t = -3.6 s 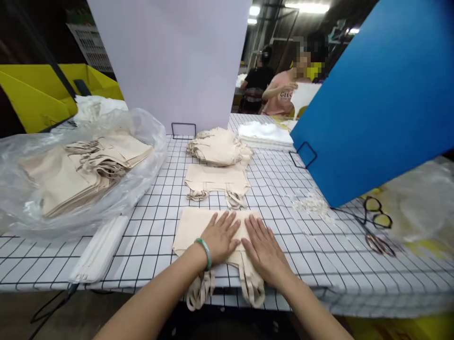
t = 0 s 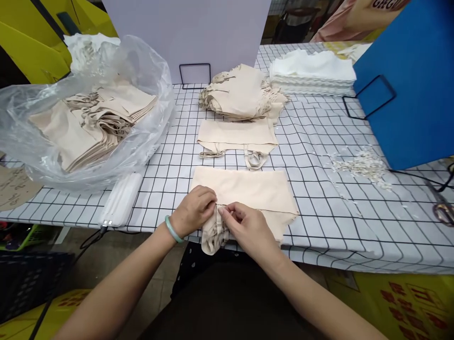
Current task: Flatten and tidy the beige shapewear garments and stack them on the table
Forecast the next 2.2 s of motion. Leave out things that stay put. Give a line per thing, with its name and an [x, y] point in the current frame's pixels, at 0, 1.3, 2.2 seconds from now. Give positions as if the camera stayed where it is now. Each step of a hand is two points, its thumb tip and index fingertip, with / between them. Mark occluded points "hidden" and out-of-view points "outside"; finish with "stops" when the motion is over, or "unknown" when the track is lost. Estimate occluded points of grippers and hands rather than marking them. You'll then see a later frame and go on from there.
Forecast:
left hand: [213, 201]/[218, 204] [214, 200]/[219, 203] [226, 201]/[227, 180]
right hand: [217, 210]/[221, 220] [210, 216]/[224, 231] [260, 191]/[258, 170]

